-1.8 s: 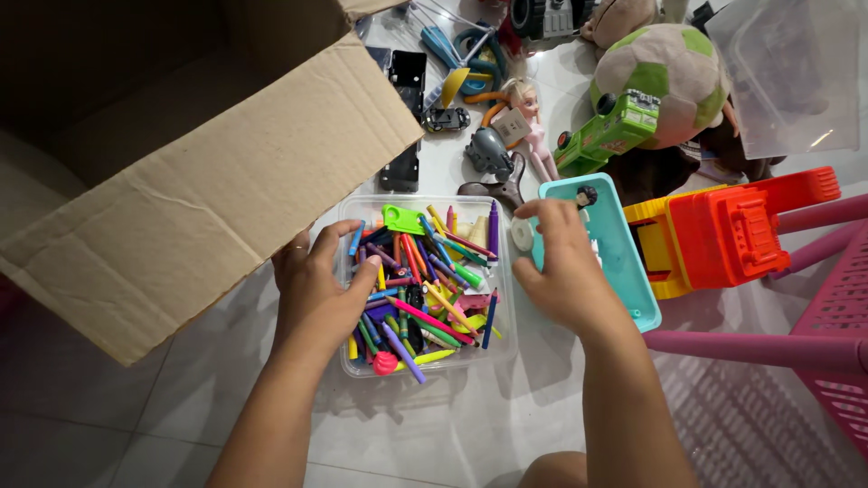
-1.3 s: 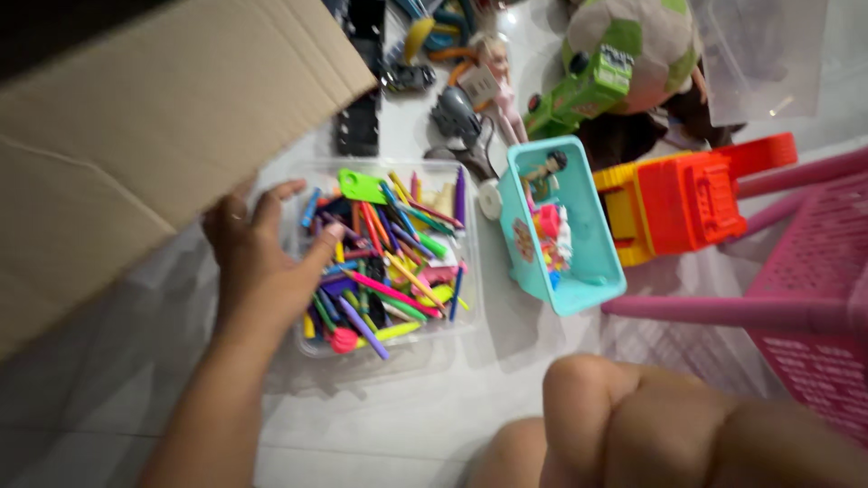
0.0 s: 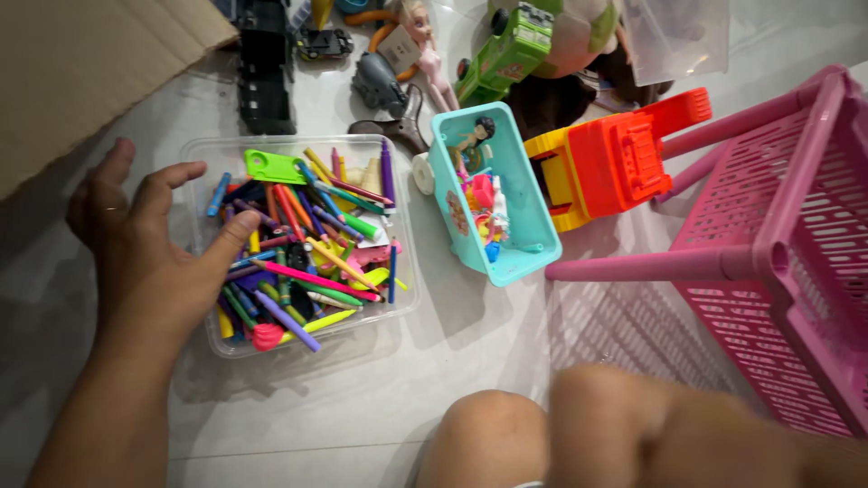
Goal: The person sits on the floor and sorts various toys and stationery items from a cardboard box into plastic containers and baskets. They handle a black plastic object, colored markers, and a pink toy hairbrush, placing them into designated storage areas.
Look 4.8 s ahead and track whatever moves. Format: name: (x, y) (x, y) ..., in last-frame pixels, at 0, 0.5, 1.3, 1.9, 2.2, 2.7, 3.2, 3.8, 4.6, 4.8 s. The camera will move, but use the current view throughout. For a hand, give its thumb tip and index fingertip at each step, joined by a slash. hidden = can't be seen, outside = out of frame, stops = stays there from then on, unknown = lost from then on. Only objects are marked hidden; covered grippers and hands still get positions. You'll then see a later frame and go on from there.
pink pony toy with yellow hair: (372, 267) (372, 267) (351, 240) (520, 146) (505, 174) (518, 184) stops
white battery cover: (373, 232) (373, 232) (373, 232) (373, 232) (373, 232) hidden hidden hidden (371, 213) (367, 219)
small pink swirl toy: (267, 336) (267, 336) (267, 336) (267, 336) (267, 336) (267, 336) (267, 336) (279, 306) (261, 230) (268, 234)
left hand: (258, 224)/(204, 175) (275, 222)/(244, 186) (269, 227)/(263, 206) (250, 220)/(253, 201) (253, 219)/(256, 200) (256, 219)/(258, 200) (249, 218)/(248, 200) (285, 331)/(266, 304) (282, 247)/(260, 217) (286, 251)/(265, 219)
right hand: outside/(487, 461) (395, 246)/(424, 256) (384, 263)/(377, 243) (525, 190)/(519, 179) (515, 205)/(523, 183) (345, 240)/(343, 230) (343, 225)/(337, 214) (357, 222)/(350, 213) (384, 227)/(387, 218) (383, 229)/(390, 218)

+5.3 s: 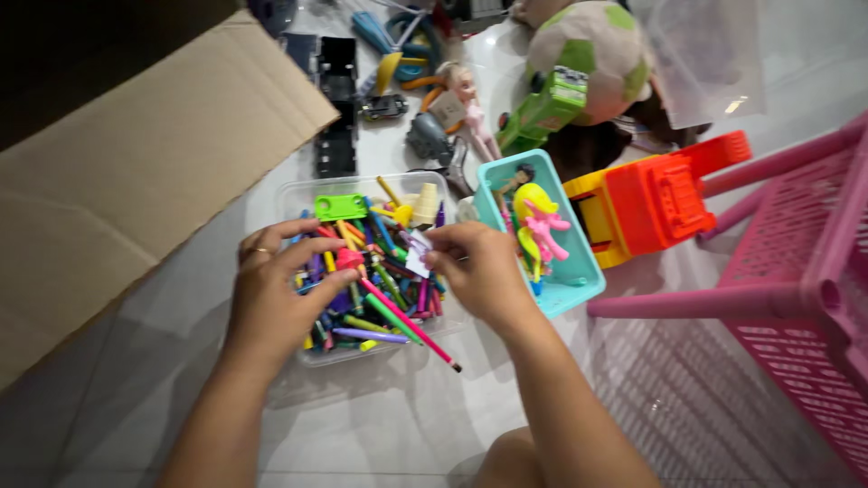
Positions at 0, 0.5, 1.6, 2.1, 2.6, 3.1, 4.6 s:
white battery cover: (418, 253) (406, 247) (440, 254) (354, 246) (328, 304) outside hidden
small pink swirl toy: (349, 260) (381, 258) hidden hidden hidden hidden hidden
left hand: (353, 277)/(340, 247) (385, 276)/(379, 245) (375, 258)/(365, 227) (343, 255)/(345, 240) (272, 299)/(311, 274) outside unknown
right hand: (431, 257)/(433, 240) (408, 244)/(403, 247) (440, 274)/(446, 254) (416, 246)/(409, 236) (411, 278)/(403, 268) outside unknown

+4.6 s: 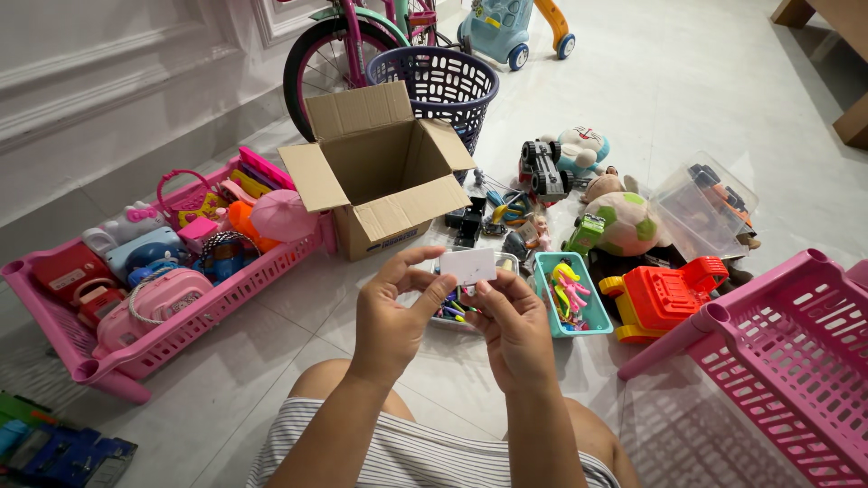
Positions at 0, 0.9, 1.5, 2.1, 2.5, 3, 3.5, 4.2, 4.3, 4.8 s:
white battery cover: (468, 266) (263, 208) (260, 179) (276, 198) (283, 198) (272, 201) (391, 296) (465, 349) (466, 350) (463, 340)
pink toy keyboard guitar: (237, 191) (237, 191) (261, 222) (249, 199) (239, 190) (225, 208) (313, 334) (379, 393) (380, 396) (389, 380)
left hand: (452, 282)/(443, 254) (245, 199)/(234, 198) (248, 200)/(232, 205) (239, 185)/(234, 194) (223, 181)/(215, 178) (196, 178)/(207, 175) (329, 288)/(353, 274) (422, 335)/(443, 317) (427, 337)/(446, 318) (421, 330)/(448, 308)
right hand: (488, 289)/(486, 275) (269, 214)/(264, 220) (261, 185)/(267, 185) (280, 203)/(285, 203) (285, 204)/(289, 205) (278, 209)/(275, 205) (407, 288)/(407, 288) (478, 337)/(479, 335) (479, 338)/(478, 335) (476, 330)/(477, 321)

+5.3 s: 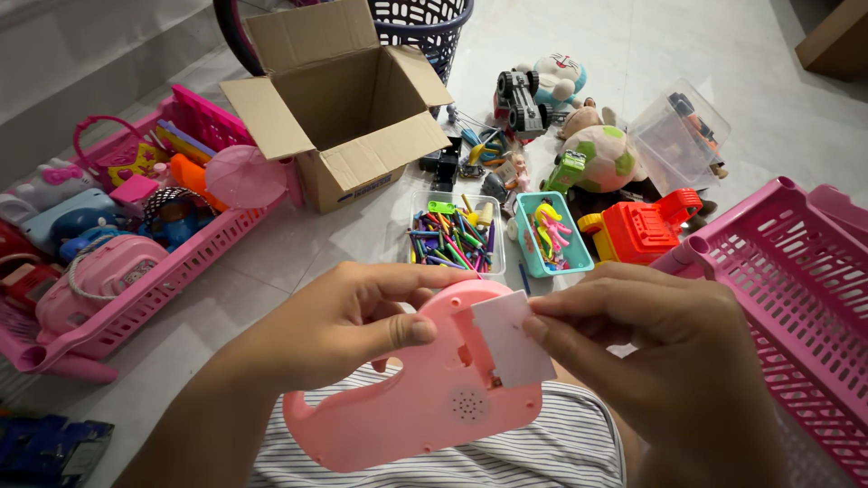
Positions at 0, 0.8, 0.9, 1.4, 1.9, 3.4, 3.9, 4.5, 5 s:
white battery cover: (513, 339) (493, 330) (488, 330) (542, 256) (509, 233) (455, 272) (457, 270) (457, 267) (436, 264)
pink toy keyboard guitar: (427, 386) (410, 389) (404, 390) (409, 367) (449, 338) (458, 325) (457, 322) (457, 318) (449, 319)
left hand: (431, 330)/(464, 282) (438, 321)/(462, 280) (434, 321)/(457, 279) (424, 297)/(441, 264) (428, 283)/(413, 252) (435, 312)/(405, 277) (437, 312)/(406, 276) (438, 314)/(408, 264) (425, 309)/(394, 244)
right hand: (540, 332)/(539, 311) (522, 315)/(517, 297) (516, 316)/(512, 295) (569, 253)/(553, 217) (524, 253)/(533, 213) (487, 261)/(486, 253) (489, 260)/(488, 252) (483, 258)/(487, 251) (447, 278)/(461, 252)

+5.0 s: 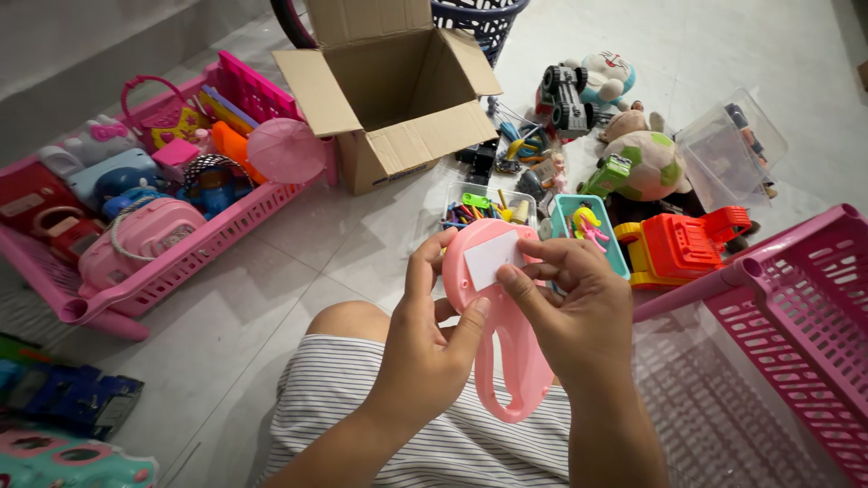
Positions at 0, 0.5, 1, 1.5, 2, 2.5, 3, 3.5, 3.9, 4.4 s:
white battery cover: (495, 260) (477, 257) (327, 208) hidden hidden hidden hidden hidden hidden hidden
pink toy keyboard guitar: (506, 316) (494, 319) (372, 256) (276, 216) (244, 68) (242, 98) (218, 64) (219, 91) (241, 126) (233, 137)
left hand: (486, 303)/(458, 236) (465, 291)/(443, 231) (336, 240)/(295, 208) (215, 214)/(198, 189) (175, 188)/(168, 178) (240, 130)/(233, 121) (285, 137)/(281, 128) (283, 151)/(294, 146) (227, 150)/(233, 138) (232, 144)/(224, 127)
right hand: (506, 275)/(520, 251) (480, 272)/(543, 214) (374, 336)/(397, 271) (290, 220)/(294, 215) (248, 71)/(243, 80) (250, 96)/(258, 99) (231, 78)/(236, 72) (226, 91)/(232, 94) (242, 130)/(251, 123) (235, 131)/(246, 130)

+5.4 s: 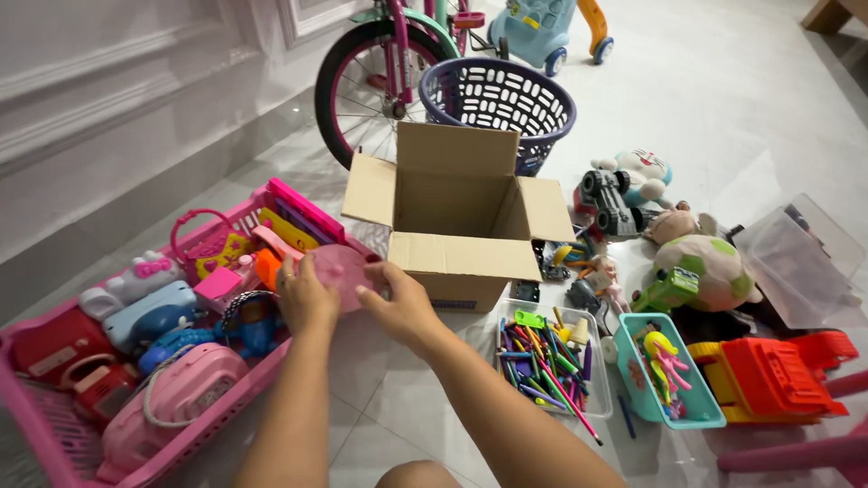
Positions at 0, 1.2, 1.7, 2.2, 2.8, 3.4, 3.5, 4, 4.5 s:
long pink pencil: (571, 403) (571, 403) (585, 379) (611, 347) (561, 403) (579, 360) stops
green marker: (556, 388) (556, 388) (572, 379) (591, 344) (537, 399) (559, 375) stops
small light blue bumpy toy: hidden hidden hidden hidden hidden (545, 363) (545, 363) (563, 354) (582, 344)
left hand: (330, 283)/(310, 255) (493, 299)/(493, 296) (535, 330)/(536, 324) (524, 330)/(521, 324) (527, 339)/(511, 317) (526, 352)/(518, 345) (524, 343)/(516, 338) (535, 363)/(522, 345) (523, 361)/(513, 346)
right hand: (363, 291)/(368, 270) (604, 347)/(595, 348) (586, 404)/(586, 394) (605, 374)/(608, 377) (572, 444)/(579, 438) (554, 363)/(565, 350) (563, 360)/(572, 348) (542, 372)/(554, 358) (578, 344)/(585, 344)

